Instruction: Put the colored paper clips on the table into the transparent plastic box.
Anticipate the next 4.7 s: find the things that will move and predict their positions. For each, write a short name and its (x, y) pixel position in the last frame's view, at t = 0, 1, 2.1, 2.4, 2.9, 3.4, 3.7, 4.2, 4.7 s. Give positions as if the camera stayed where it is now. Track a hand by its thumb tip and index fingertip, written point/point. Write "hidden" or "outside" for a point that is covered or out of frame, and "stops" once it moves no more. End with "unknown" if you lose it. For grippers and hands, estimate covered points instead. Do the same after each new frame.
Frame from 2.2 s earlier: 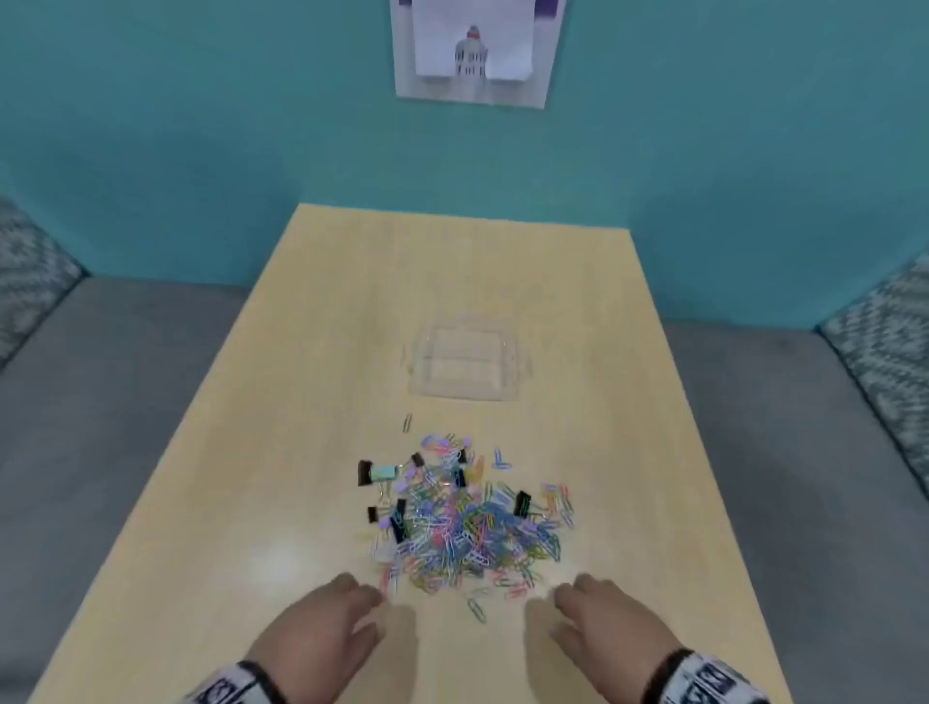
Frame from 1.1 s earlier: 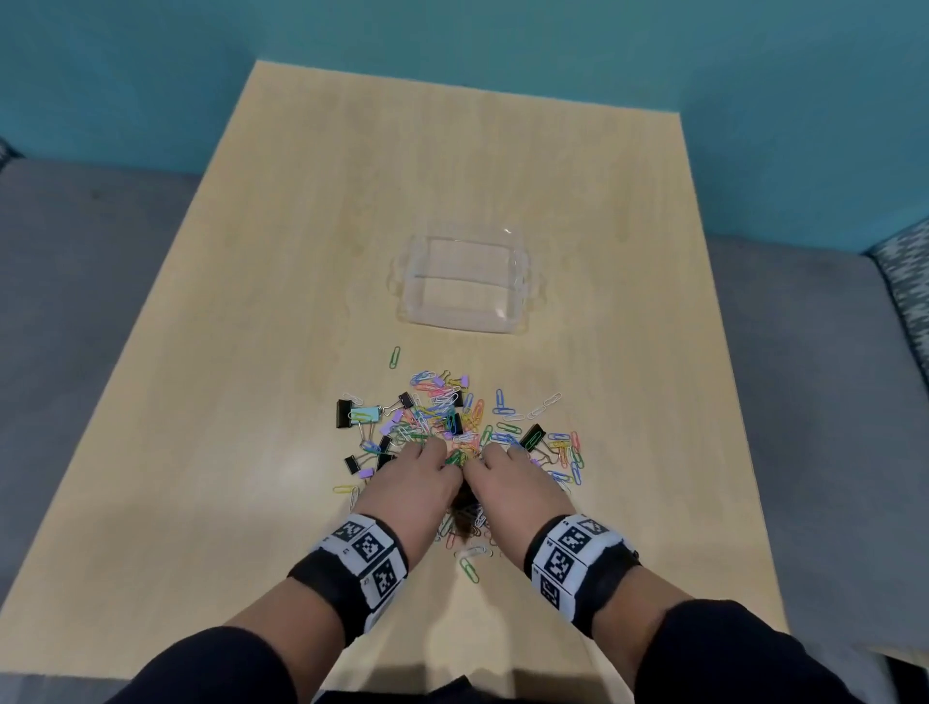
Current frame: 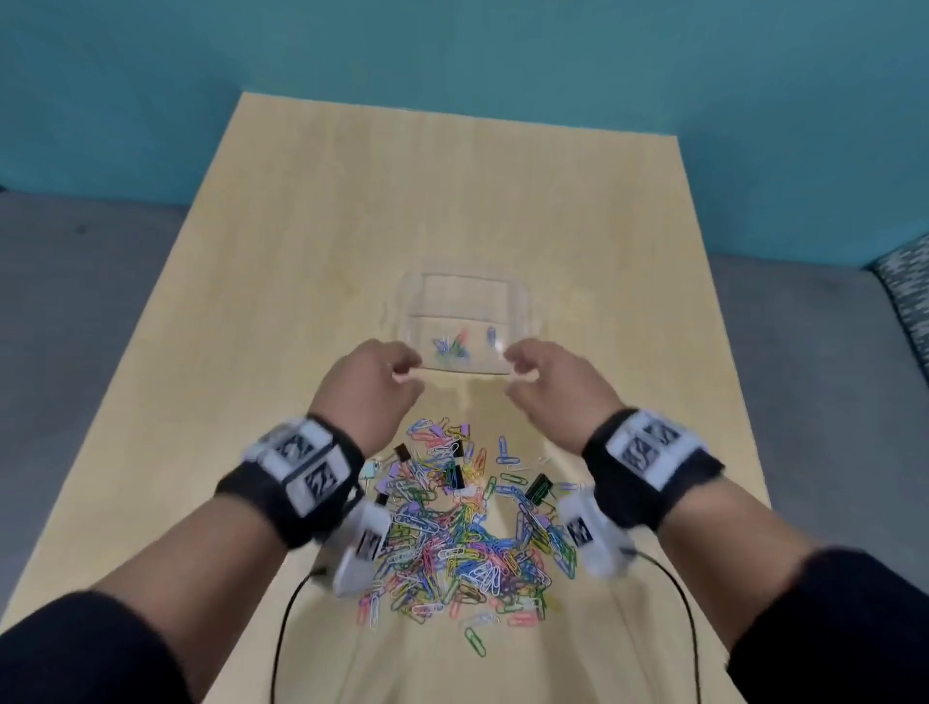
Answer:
bunch of colored paper clips: (462, 540) (466, 503) (462, 383) (465, 338) (469, 507) (469, 538) (472, 564) (465, 458) (466, 338)
left hand: (419, 381)/(421, 368) (426, 568)/(452, 529) (438, 379)/(434, 384) (446, 318)/(445, 319) (453, 607)/(456, 523) (414, 581)/(443, 563) (403, 578)/(430, 576) (442, 460)/(440, 469) (436, 336)/(437, 318)
right hand: (510, 385)/(505, 361) (506, 572)/(479, 526) (495, 388)/(503, 386) (477, 322)/(481, 319) (493, 607)/(478, 529) (528, 586)/(495, 557) (534, 576)/(499, 554) (508, 462)/(507, 462) (500, 326)/(500, 315)

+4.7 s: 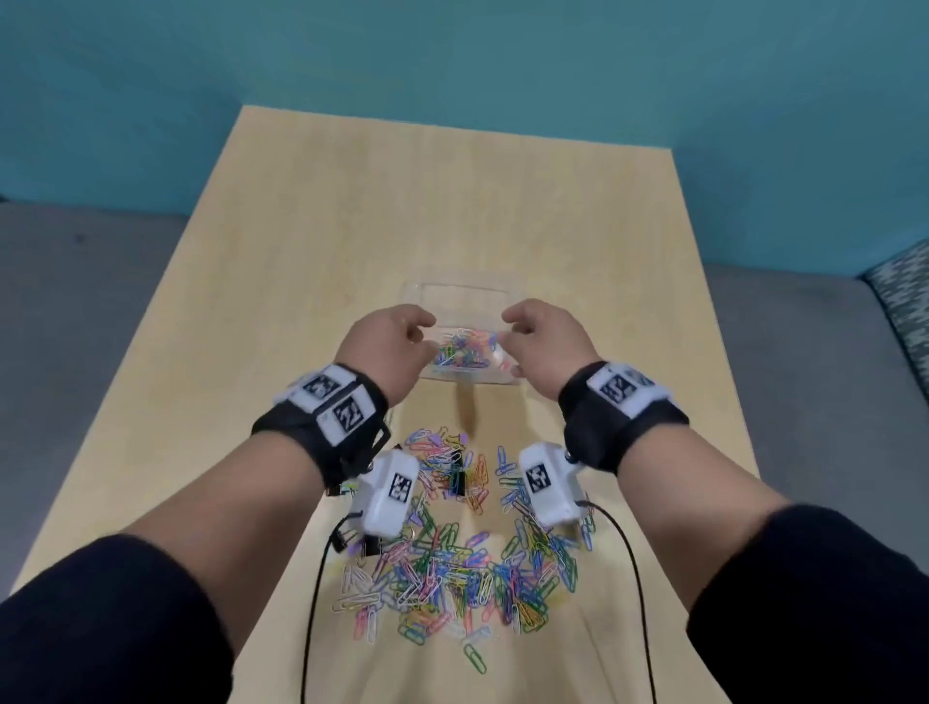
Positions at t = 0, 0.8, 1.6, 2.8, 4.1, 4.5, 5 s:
bunch of colored paper clips: (464, 348) (465, 516) (469, 548) (458, 562) (462, 520) (457, 554) (464, 539)
left hand: (434, 346)/(435, 328) (436, 588)/(455, 541) (448, 549)/(447, 562) (425, 441)/(421, 429) (443, 580)/(456, 530) (413, 583)/(430, 573) (426, 537)/(434, 538)
right hand: (499, 336)/(498, 325) (496, 602)/(471, 547) (502, 553)/(492, 551) (468, 444)/(444, 405) (494, 574)/(472, 536) (507, 577)/(490, 571) (500, 541)/(505, 537)

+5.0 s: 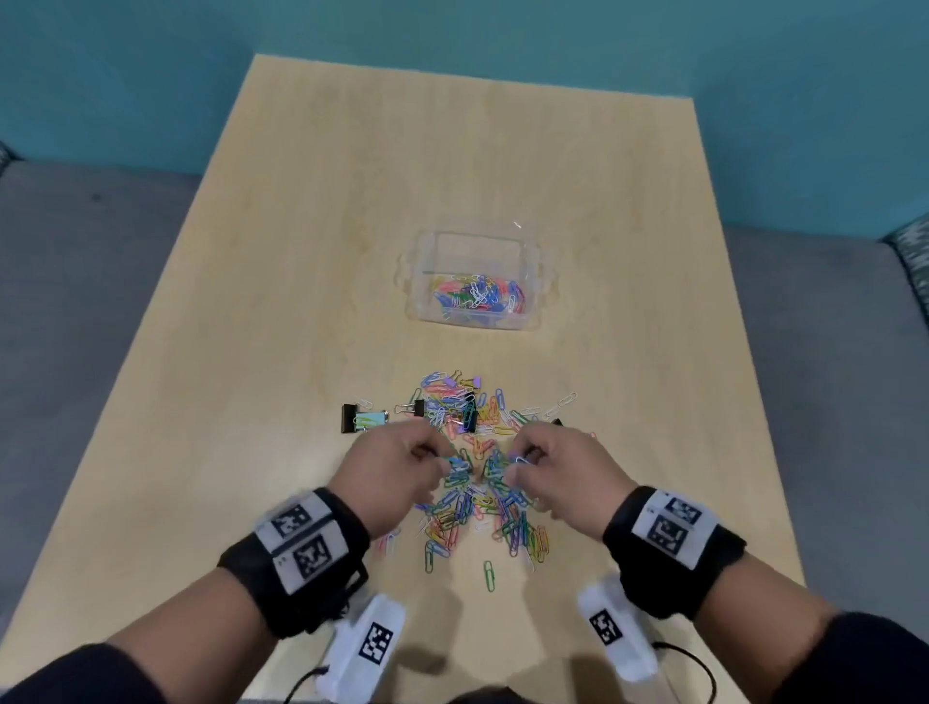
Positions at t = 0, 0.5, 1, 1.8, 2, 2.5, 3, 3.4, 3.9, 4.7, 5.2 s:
bunch of colored paper clips: (478, 470) (480, 288) (474, 477) (480, 476) (481, 484) (486, 466) (478, 279) (478, 465) (480, 462) (480, 482) (476, 273)
left hand: (442, 464)/(450, 464) (455, 272)/(464, 267) (365, 534)/(349, 549) (449, 512)/(451, 502) (457, 505)/(445, 506) (466, 463)/(455, 468) (466, 264)/(461, 265) (446, 510)/(444, 465) (461, 492)/(469, 435) (460, 478)/(457, 482) (462, 270)/(457, 268)
right hand: (511, 470)/(517, 466) (502, 273)/(511, 272) (562, 558)/(554, 519) (511, 502)/(503, 494) (503, 492)/(506, 491) (514, 473)/(523, 465) (494, 274)/(509, 268) (536, 530)/(517, 462) (488, 494)/(479, 436) (518, 489)/(521, 497) (516, 278)/(509, 281)

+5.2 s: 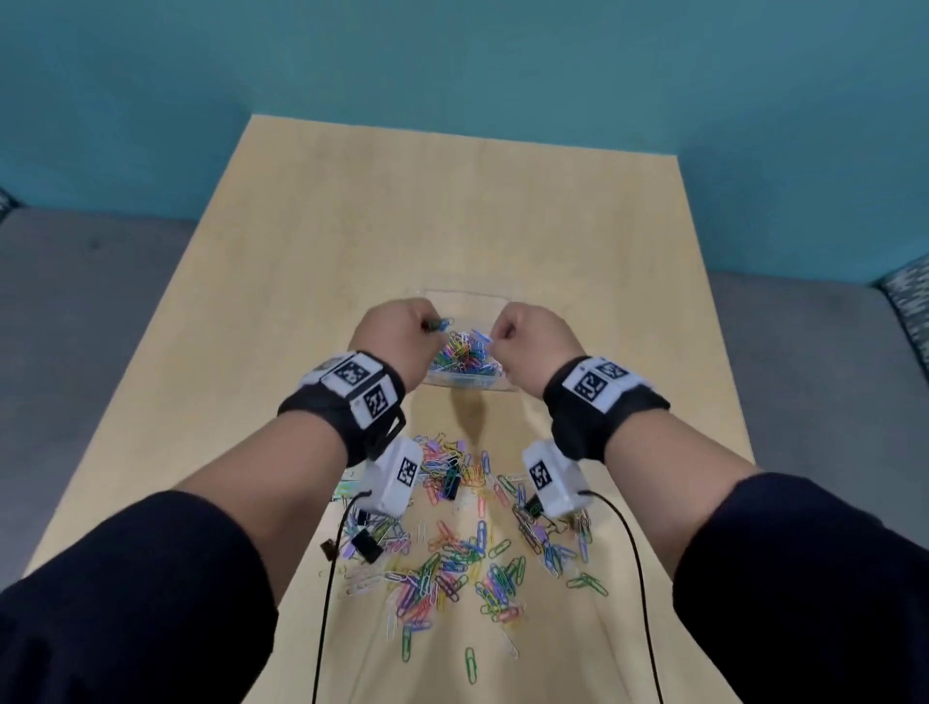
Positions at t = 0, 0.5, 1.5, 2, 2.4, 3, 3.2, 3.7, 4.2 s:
bunch of colored paper clips: (459, 338) (470, 556) (462, 542) (464, 556) (459, 453) (465, 564) (465, 564) (456, 584) (464, 591)
left hand: (445, 337)/(440, 334) (439, 597)/(437, 556) (428, 572)/(441, 554) (428, 570)/(431, 570) (444, 452)/(437, 462) (432, 417)/(430, 402) (427, 571)/(422, 550) (436, 625)/(429, 605) (455, 622)/(453, 549)
right hand: (500, 345)/(492, 348) (508, 524)/(480, 474) (503, 581)/(479, 553) (495, 554)/(504, 560) (491, 458)/(503, 460) (538, 396)/(538, 404) (547, 463)/(550, 455) (509, 622)/(488, 595) (473, 619)/(468, 550)

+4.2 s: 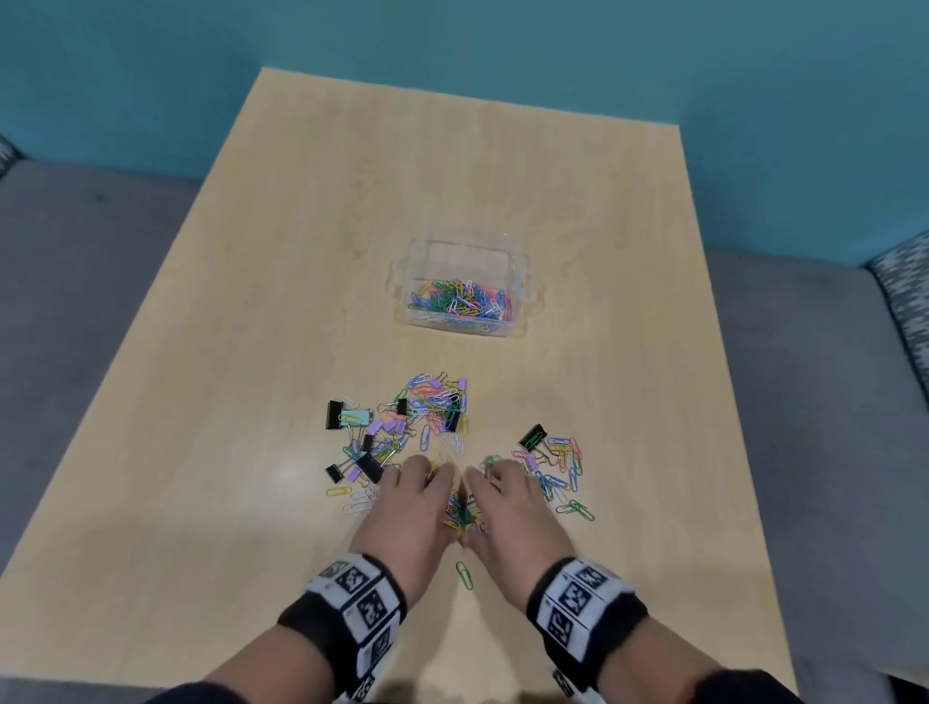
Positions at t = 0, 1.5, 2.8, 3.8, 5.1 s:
bunch of colored paper clips: (462, 508) (466, 278) (488, 494) (470, 479) (476, 289)
left hand: (452, 537)/(452, 473) (454, 267)/(453, 270) (432, 548)/(434, 511) (437, 504)/(443, 497) (466, 273)/(459, 262)
right hand: (470, 534)/(466, 474) (491, 279)/(486, 277) (588, 519)/(562, 479) (498, 505)/(486, 497) (488, 267)/(491, 264)

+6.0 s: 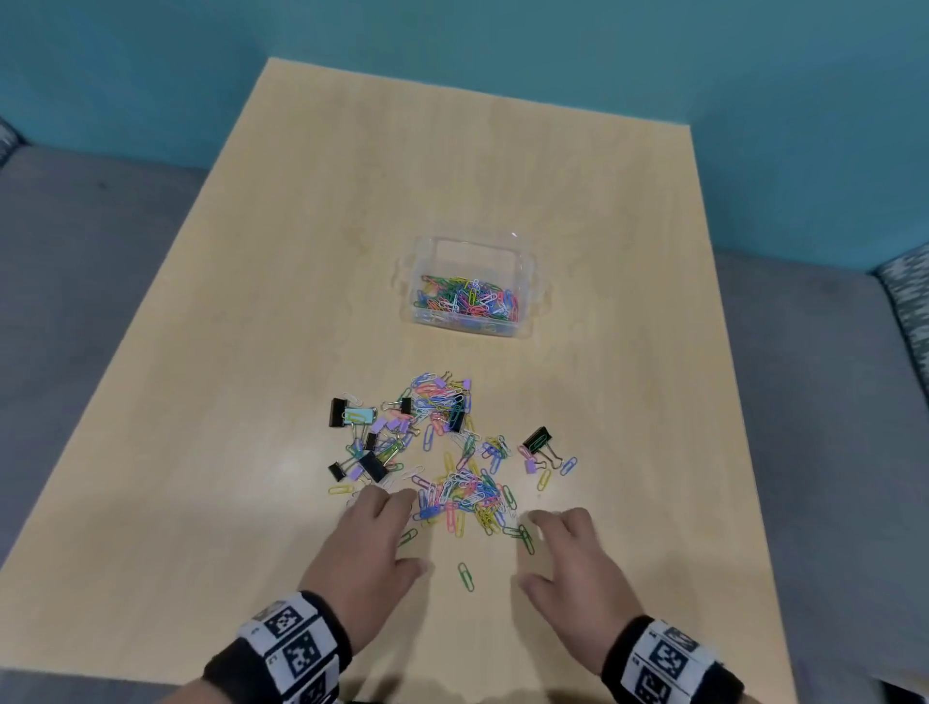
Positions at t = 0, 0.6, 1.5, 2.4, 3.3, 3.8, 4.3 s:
bunch of colored paper clips: (464, 494) (467, 472) (447, 347) (446, 496) (464, 480) (466, 458) (471, 293)
left hand: (426, 564)/(419, 501) (439, 479)/(442, 475) (432, 340)/(440, 334) (436, 513)/(415, 497) (422, 491)/(435, 489) (437, 467)/(426, 473) (453, 283)/(450, 273)
right hand: (524, 578)/(521, 521) (498, 485)/(485, 479) (508, 353)/(504, 353) (452, 563)/(474, 509) (493, 495)/(483, 489) (491, 465)/(498, 467) (496, 285)/(497, 273)

